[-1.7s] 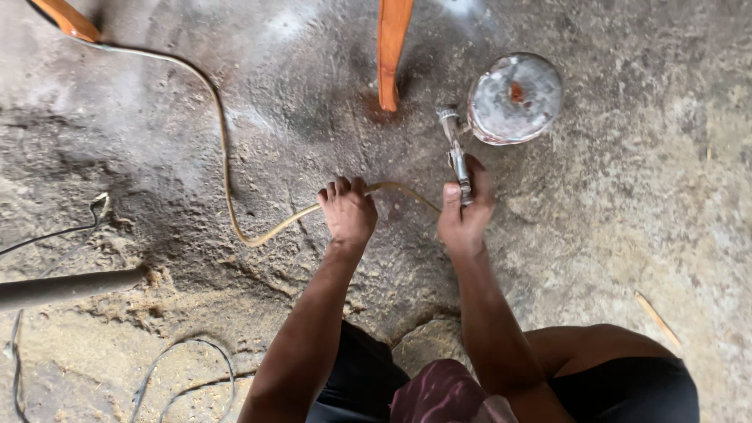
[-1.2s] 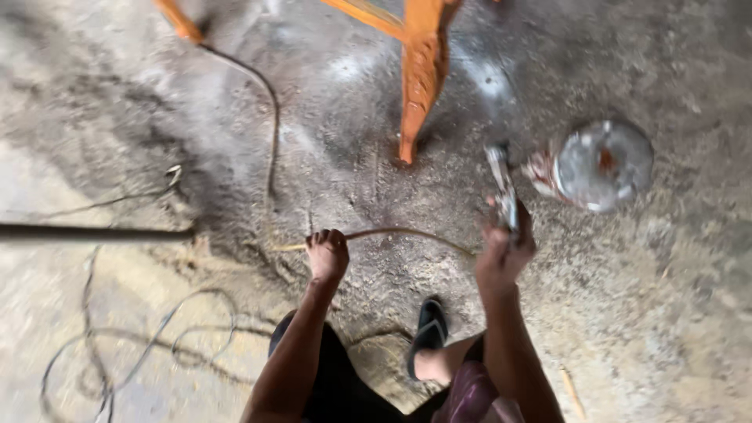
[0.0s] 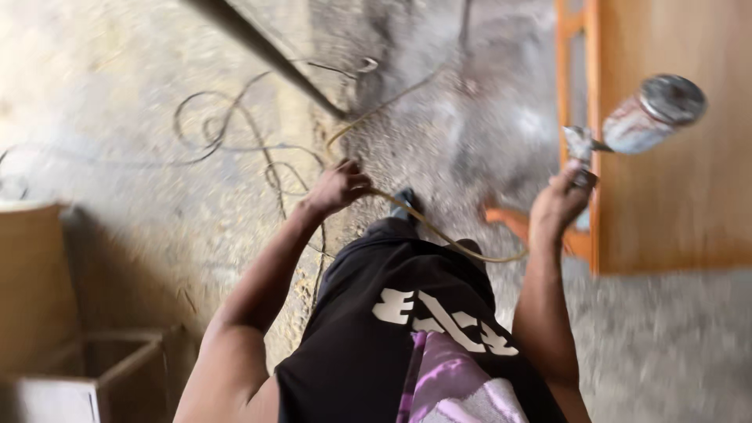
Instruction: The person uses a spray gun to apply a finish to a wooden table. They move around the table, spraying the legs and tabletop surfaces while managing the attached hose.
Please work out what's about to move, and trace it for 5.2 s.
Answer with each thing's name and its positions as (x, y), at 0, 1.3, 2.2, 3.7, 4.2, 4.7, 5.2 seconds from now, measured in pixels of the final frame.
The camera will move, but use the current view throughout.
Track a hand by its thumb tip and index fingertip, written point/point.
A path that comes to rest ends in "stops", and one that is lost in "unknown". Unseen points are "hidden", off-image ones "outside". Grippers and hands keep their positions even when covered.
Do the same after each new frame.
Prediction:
metal spray gun with paint cup: (605, 139) outside outside outside outside outside outside
long yellowish air hose: (382, 196) outside outside outside outside outside outside
left hand: (372, 195)/(367, 189) outside outside outside outside outside outside
right hand: (574, 161)/(570, 168) outside outside outside outside outside outside

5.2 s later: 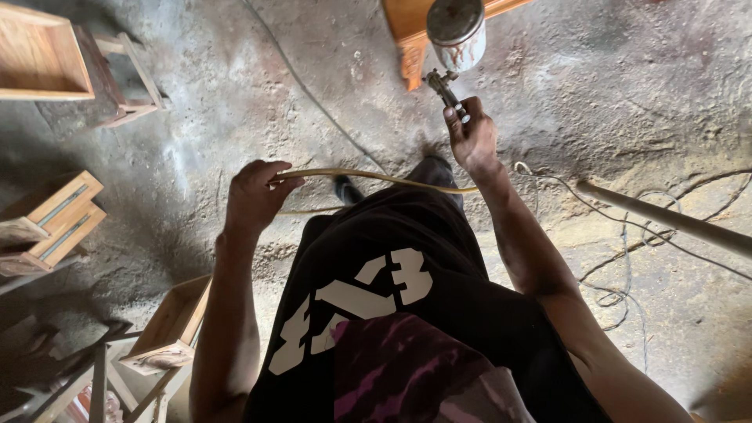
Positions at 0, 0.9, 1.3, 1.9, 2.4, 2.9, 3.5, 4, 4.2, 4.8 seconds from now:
metal spray gun with paint cup: (450, 71) outside outside outside outside outside outside outside outside outside
long yellowish air hose: (341, 173) (108, 6) outside outside outside outside outside outside outside outside
left hand: (303, 184)/(292, 168) outside outside outside outside outside outside outside outside outside
right hand: (449, 110)/(459, 113) outside outside outside outside outside outside outside outside outside

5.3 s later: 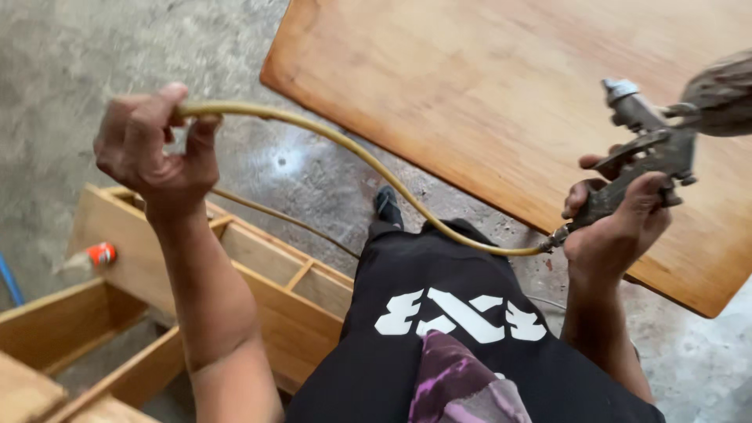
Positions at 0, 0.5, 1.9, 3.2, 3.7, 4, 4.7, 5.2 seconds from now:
metal spray gun with paint cup: (670, 135) (606, 159) (492, 242) (691, 341) (495, 221) (371, 141) (304, 77) (484, 170)
long yellowish air hose: (335, 136) (379, 174) (352, 226) (473, 282) (338, 195) (260, 145) (243, 120) (347, 171)
left hand: (224, 116)/(191, 90) (321, 179)/(319, 166) (318, 208)/(321, 201) (404, 242)/(403, 235) (279, 173)/(276, 165) (209, 142)/(204, 137) (186, 125)/(184, 120) (287, 160)/(286, 153)
right hand: (661, 181)/(618, 161) (575, 193)/(559, 188) (468, 266)/(459, 275) (696, 359)/(664, 346) (469, 242)/(461, 249) (347, 168)/(350, 180) (284, 100)/(296, 117) (464, 185)/(462, 200)

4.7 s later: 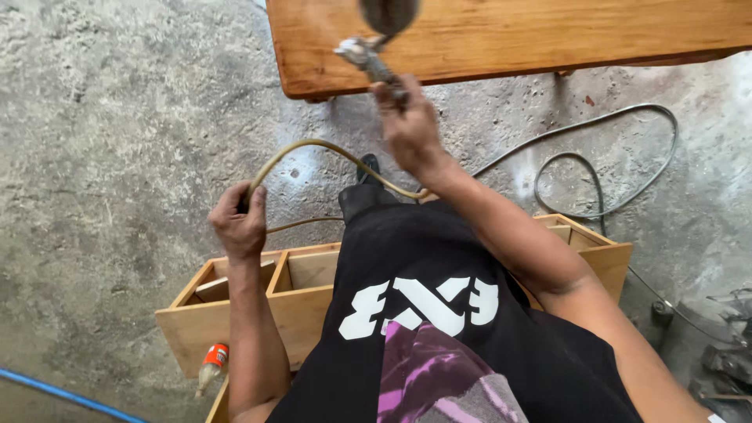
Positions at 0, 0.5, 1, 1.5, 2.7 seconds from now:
metal spray gun with paint cup: (378, 49) (612, 24) outside outside outside
long yellowish air hose: (323, 143) (458, 123) (610, 104) (672, 103) (347, 119)
left hand: (259, 187)/(254, 185) (389, 152)/(383, 147) (535, 128)/(532, 119) (597, 128)/(599, 112) (287, 173)/(277, 167)
right hand: (380, 88)/(382, 101) (601, 54)/(588, 74) outside outside (477, 31)/(475, 52)

